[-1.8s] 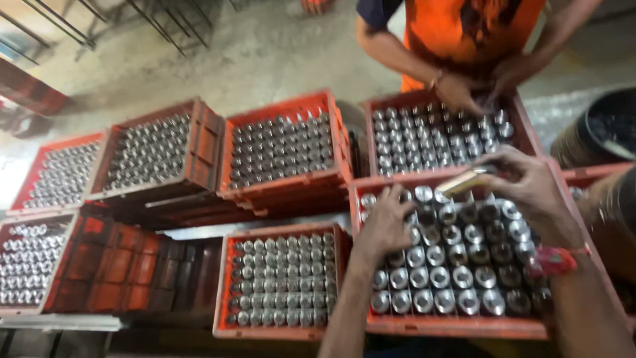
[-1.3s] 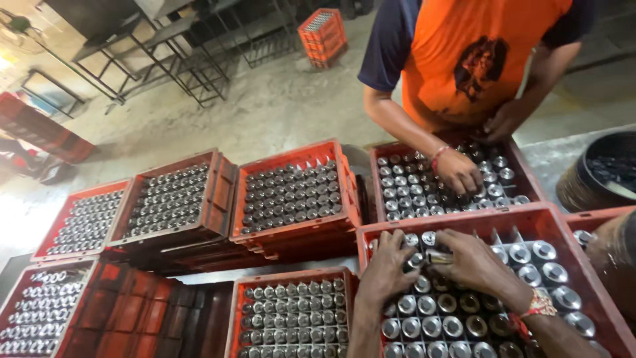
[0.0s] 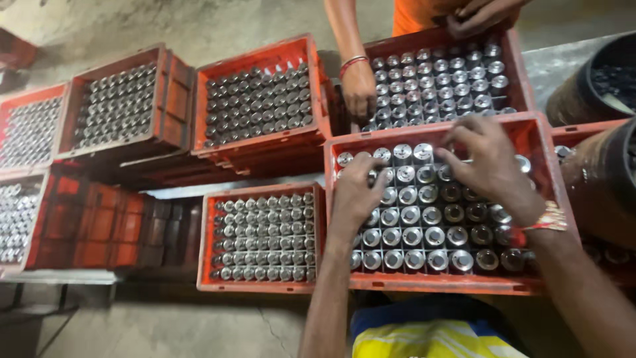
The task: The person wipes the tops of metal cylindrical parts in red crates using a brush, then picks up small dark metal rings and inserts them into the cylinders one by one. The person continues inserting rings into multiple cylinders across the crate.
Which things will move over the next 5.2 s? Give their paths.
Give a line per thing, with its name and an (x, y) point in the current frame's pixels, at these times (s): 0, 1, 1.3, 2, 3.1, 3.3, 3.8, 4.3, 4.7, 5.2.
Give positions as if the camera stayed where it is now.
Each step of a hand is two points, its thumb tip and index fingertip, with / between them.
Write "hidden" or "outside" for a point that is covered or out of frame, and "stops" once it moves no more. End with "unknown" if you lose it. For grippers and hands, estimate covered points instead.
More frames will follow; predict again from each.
shiny metal cylinder: (425, 174) (412, 127) (398, 132) (427, 182) hidden hidden hidden hidden hidden hidden
shiny metal cylinder: (446, 172) (486, 143) (509, 149) (454, 177) hidden hidden hidden hidden hidden hidden
shiny metal cylinder: hidden hidden hidden hidden (467, 167) (454, 146) (479, 170) hidden hidden hidden
shiny metal cylinder: hidden hidden hidden hidden (499, 168) (549, 160) (515, 170) (497, 170) stops
shiny metal cylinder: hidden hidden hidden hidden hidden hidden hidden (521, 171) (527, 166) (557, 168)
left hand: (390, 173)/(387, 164) (405, 140)/(400, 118) (409, 136)/(405, 125) (413, 190)/(425, 170) (466, 179)/(464, 162) (446, 151)/(444, 135) (475, 187)/(473, 161) (479, 176)/(472, 166) (481, 174)/(475, 165) (471, 171)/(470, 155)
right hand: (438, 159)/(446, 148) (460, 160)/(473, 142) (499, 134)/(505, 123) (450, 192)/(445, 167) (486, 179)/(503, 158) (557, 162)/(563, 139) (501, 180)/(516, 154) (514, 187)/(531, 163) (521, 181)/(540, 161) (545, 166)/(565, 150)

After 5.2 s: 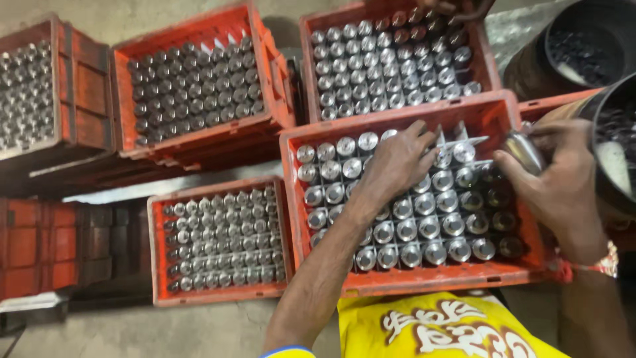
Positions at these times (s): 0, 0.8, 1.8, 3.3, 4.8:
shiny metal cylinder: (525, 152) (491, 146) stops
shiny metal cylinder: hidden (316, 193) (273, 205) hidden (317, 198)
shiny metal cylinder: hidden (339, 191) (370, 133) hidden hidden
left hand: (436, 153)/(434, 135) (312, 197)/(291, 176) (273, 207)/(258, 187) (351, 205)/(355, 188) (398, 219)/(390, 181)
right hand: (511, 148)/(531, 131) (358, 191)/(342, 175) (369, 131)/(359, 129) (406, 209)/(371, 182) (413, 175)/(419, 165)

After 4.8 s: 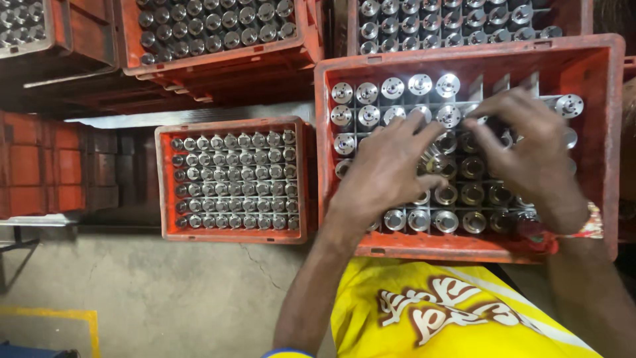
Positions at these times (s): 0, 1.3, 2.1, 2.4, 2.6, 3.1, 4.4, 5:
shiny metal cylinder: hidden (444, 105) (441, 137) hidden hidden hidden hidden hidden
shiny metal cylinder: hidden (535, 133) (496, 137) hidden hidden hidden hidden hidden
shiny metal cylinder: hidden hidden hidden (543, 137) (530, 131) (548, 126) (539, 135) (535, 139)
left hand: (434, 177)/(434, 133) (437, 111)/(440, 75) (463, 147)/(462, 134) (476, 138)/(499, 123) (482, 133)/(513, 110) (473, 143)/(489, 127) (511, 145)/(520, 122) (519, 133)/(520, 111)
right hand: (462, 129)/(472, 118) (556, 138)/(558, 106) (489, 146)/(509, 125) (514, 154)/(546, 118) (501, 151)/(529, 113) (548, 142)/(567, 118) (548, 153)/(576, 132) (563, 153)/(596, 127)

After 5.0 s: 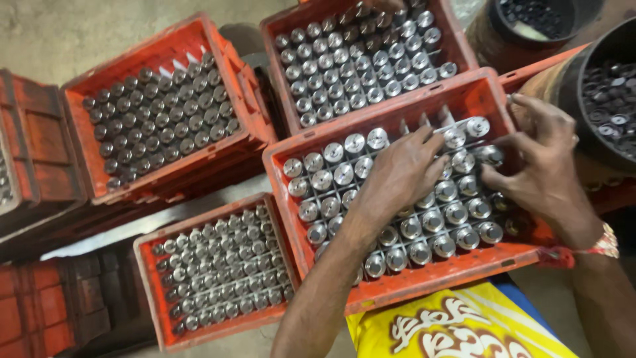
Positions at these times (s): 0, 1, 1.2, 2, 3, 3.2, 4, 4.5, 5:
shiny metal cylinder: hidden hidden (318, 229) (311, 222) (312, 252) (315, 240) (310, 235) hidden hidden
left hand: (446, 158)/(440, 140) (375, 164)/(364, 151) (328, 216)/(303, 202) (324, 229)/(296, 205) (323, 247)/(308, 235) (324, 240)/(309, 228) (318, 240)/(306, 229) (343, 234)/(341, 214) (353, 206)/(356, 185)
right hand: (487, 164)/(501, 138) (435, 177)/(435, 163) (367, 217)/(350, 200) (351, 225)/(323, 209) (365, 242)/(332, 220) (362, 243)/(326, 223) (365, 230)/(329, 217) (386, 200)/(386, 186) (395, 195)/(364, 171)

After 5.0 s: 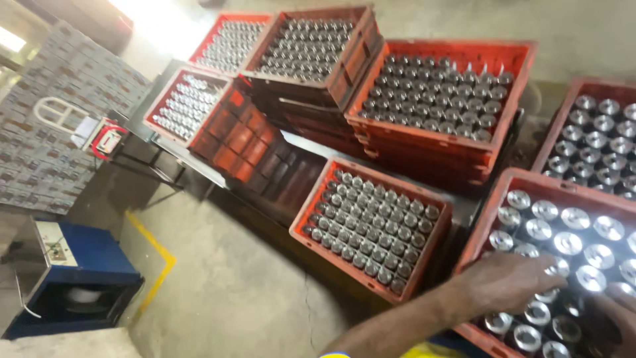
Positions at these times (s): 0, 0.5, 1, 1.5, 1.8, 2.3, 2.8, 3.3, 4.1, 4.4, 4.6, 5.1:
shiny metal cylinder: hidden (521, 264) (536, 305) hidden hidden hidden (560, 303) stops
shiny metal cylinder: hidden (624, 327) (607, 330) hidden hidden hidden hidden hidden hidden hidden hidden hidden
shiny metal cylinder: hidden hidden hidden hidden (614, 338) (600, 336) hidden hidden hidden hidden hidden hidden
left hand: (538, 290)/(560, 277) (521, 288)/(528, 257) (553, 319)/(554, 290) (588, 335)/(622, 333) (601, 351)/(612, 328) outside/(618, 321) outside outside outside outside/(630, 346) outside outside
right hand: (584, 326)/(568, 275) (587, 305)/(603, 266) outside/(591, 322) outside outside outside outside outside outside outside outside outside

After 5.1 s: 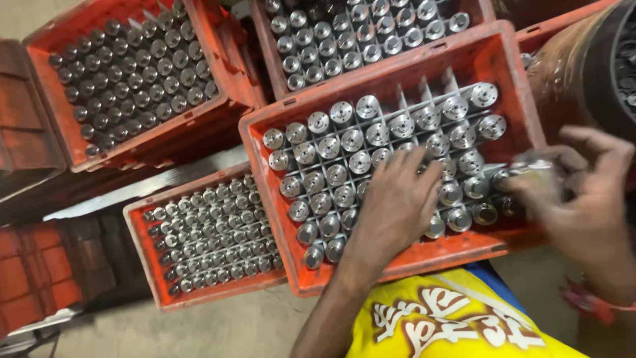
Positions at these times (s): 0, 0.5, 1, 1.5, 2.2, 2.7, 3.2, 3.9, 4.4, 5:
shiny metal cylinder: (527, 177) (516, 170) (506, 163) (496, 156) (496, 156) (496, 156) (496, 156) (496, 156) hidden hidden
shiny metal cylinder: (306, 232) (309, 230) (311, 228) (269, 305) (310, 243) (310, 240) hidden hidden hidden hidden
shiny metal cylinder: (329, 226) (330, 224) (332, 222) (358, 214) (334, 227) (330, 223) hidden hidden hidden hidden
shiny metal cylinder: hidden hidden hidden hidden hidden (351, 219) (356, 212) (343, 244) hidden hidden
shiny metal cylinder: hidden hidden hidden hidden hidden (387, 207) (380, 207) (394, 220) hidden hidden
left hand: (434, 185)/(436, 169) (317, 227)/(299, 213) (330, 244)/(298, 218) (258, 310)/(234, 290) (323, 253)/(304, 230) (318, 244)/(306, 223) (352, 225)/(357, 210) (363, 231)/(356, 219) (385, 210)/(392, 189) (412, 204)/(413, 180)
right hand: (504, 177)/(542, 149) (443, 173)/(447, 160) (367, 222)/(325, 208) (363, 224)/(355, 196) (351, 246)/(333, 230) (409, 208)/(410, 191) (380, 223)/(388, 196) (392, 239)/(383, 209) unknown

